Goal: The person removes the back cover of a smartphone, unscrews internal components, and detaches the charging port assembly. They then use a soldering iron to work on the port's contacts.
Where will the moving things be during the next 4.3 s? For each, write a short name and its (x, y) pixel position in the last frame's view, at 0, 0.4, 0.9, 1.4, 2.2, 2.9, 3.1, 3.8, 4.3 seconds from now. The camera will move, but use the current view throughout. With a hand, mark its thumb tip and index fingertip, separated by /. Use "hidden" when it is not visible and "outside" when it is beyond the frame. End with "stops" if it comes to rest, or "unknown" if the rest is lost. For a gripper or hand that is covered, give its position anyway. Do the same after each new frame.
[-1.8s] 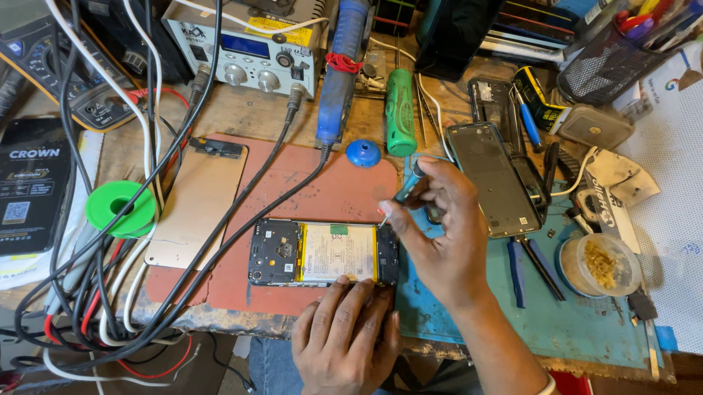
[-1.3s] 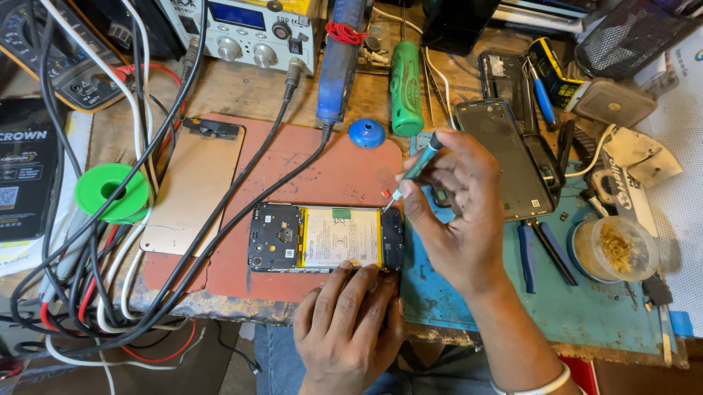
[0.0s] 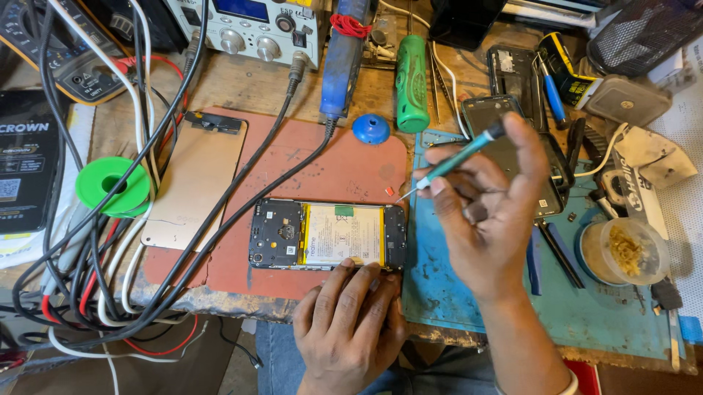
teal precision screwdriver: (455, 160) (631, 130) (580, 157) (455, 206) (432, 208) (435, 196) (434, 196) (432, 193) (530, 161)
right hand: (438, 179)/(510, 125) (600, 141)/(625, 118) (542, 175)/(586, 142) (439, 229)/(501, 179) (422, 229)/(470, 185) (414, 217)/(464, 160) (418, 213)/(461, 167) (411, 216)/(460, 158) (508, 181)/(591, 132)

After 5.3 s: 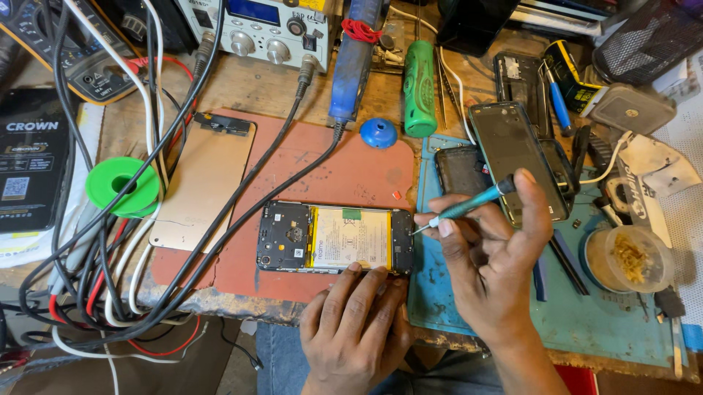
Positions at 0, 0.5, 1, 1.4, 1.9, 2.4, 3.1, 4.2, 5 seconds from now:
teal precision screwdriver: (465, 206) (445, 214) (446, 202) (444, 200) (443, 201) (462, 192) (630, 142) (426, 204) (416, 204)
right hand: (445, 226)/(522, 171) (438, 228)/(484, 184) (432, 222)/(479, 165) (427, 221)/(472, 164) (424, 224)/(474, 164) (445, 213)/(516, 142) (592, 158)/(628, 127) (409, 226)/(447, 169) (404, 223)/(437, 161)

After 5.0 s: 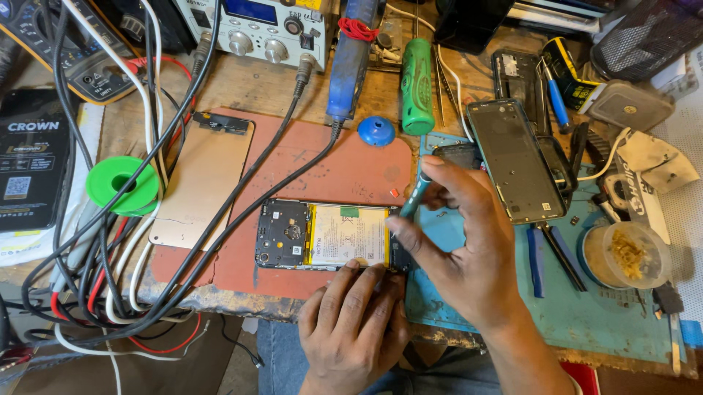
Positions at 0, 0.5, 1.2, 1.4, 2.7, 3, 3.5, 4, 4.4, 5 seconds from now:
teal precision screwdriver: (413, 201) (417, 192) (415, 197) (446, 191) (456, 217) (433, 231) (439, 217) (440, 206) (432, 211) (440, 206)
right hand: (402, 220)/(434, 159) (399, 216)/(435, 151) (398, 223)/(438, 154) (431, 214)/(492, 145) (438, 241)/(505, 188) (430, 249)/(468, 212) (423, 239)/(470, 187) (421, 232)/(469, 165) (416, 237)/(463, 173) (422, 234)/(473, 163)

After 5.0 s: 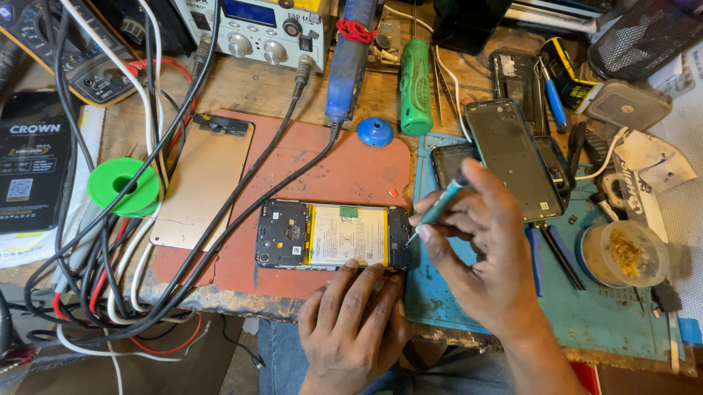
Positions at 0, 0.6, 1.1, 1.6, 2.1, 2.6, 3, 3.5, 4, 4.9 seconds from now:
teal precision screwdriver: (438, 205) (615, 114) (463, 237) (443, 251) (440, 253) (431, 252) (433, 249) (434, 243) (427, 249) (428, 270)
left hand: (393, 301)/(394, 276) (392, 300)/(392, 278) (393, 301)/(393, 276) (392, 301)/(392, 275) (394, 301)/(392, 276) (394, 303)/(392, 277) (394, 301)/(391, 275) (392, 300)/(391, 274) (382, 301)/(384, 278) (374, 303)/(367, 279)
right hand: (421, 234)/(471, 162) (591, 126)/(625, 107) (450, 259)/(531, 202) (431, 273)/(490, 223) (429, 276)/(475, 235) (424, 274)/(456, 227) (421, 269)/(462, 220) (423, 264)/(462, 213) (411, 273)/(447, 227) (411, 282)/(460, 251)

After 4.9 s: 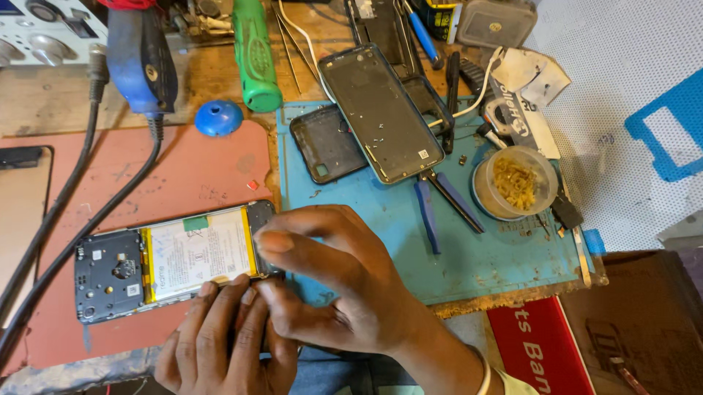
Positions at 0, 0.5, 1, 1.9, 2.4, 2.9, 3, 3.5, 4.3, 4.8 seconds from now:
teal precision screwdriver: (267, 269) (282, 255) (331, 194) (436, 93) (300, 232) (268, 247) (266, 239) (258, 237) (259, 227) (256, 228)
left hand: (270, 309)/(257, 285) (269, 307)/(258, 279) (275, 307)/(268, 278) (278, 319)/(277, 277) stops
right hand: (270, 284)/(278, 239) (276, 280)/(290, 227) (322, 217)/(393, 125) (396, 137)/(468, 61) (301, 263)/(337, 199) (274, 264)/(289, 206) (273, 262)/(295, 201) (263, 270)/(275, 202) (266, 260)/(269, 187) (260, 266)/(262, 188)

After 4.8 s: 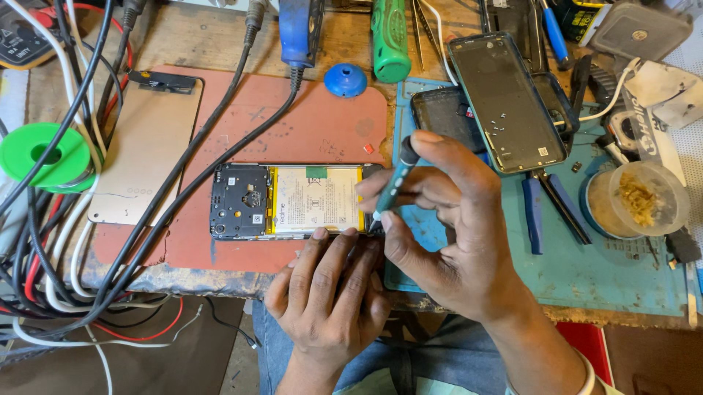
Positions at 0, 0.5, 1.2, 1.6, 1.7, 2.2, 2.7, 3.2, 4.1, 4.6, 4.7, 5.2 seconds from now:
teal precision screwdriver: (390, 188) (383, 189) (603, 56) (621, 44) (622, 44) (480, 148) (471, 145) (474, 145) (493, 149) (439, 117) (432, 112) (449, 96)
right hand: (376, 226)/(418, 148) (373, 227)/(421, 146) (576, 86)/(614, 45) (602, 67)/(640, 33) (605, 65)/(644, 31) (485, 164)/(484, 126) (470, 163)/(465, 124) (485, 148)/(467, 129) (512, 153)/(471, 157) (435, 154)/(419, 139) (435, 142)/(416, 132) (467, 110)/(425, 114)

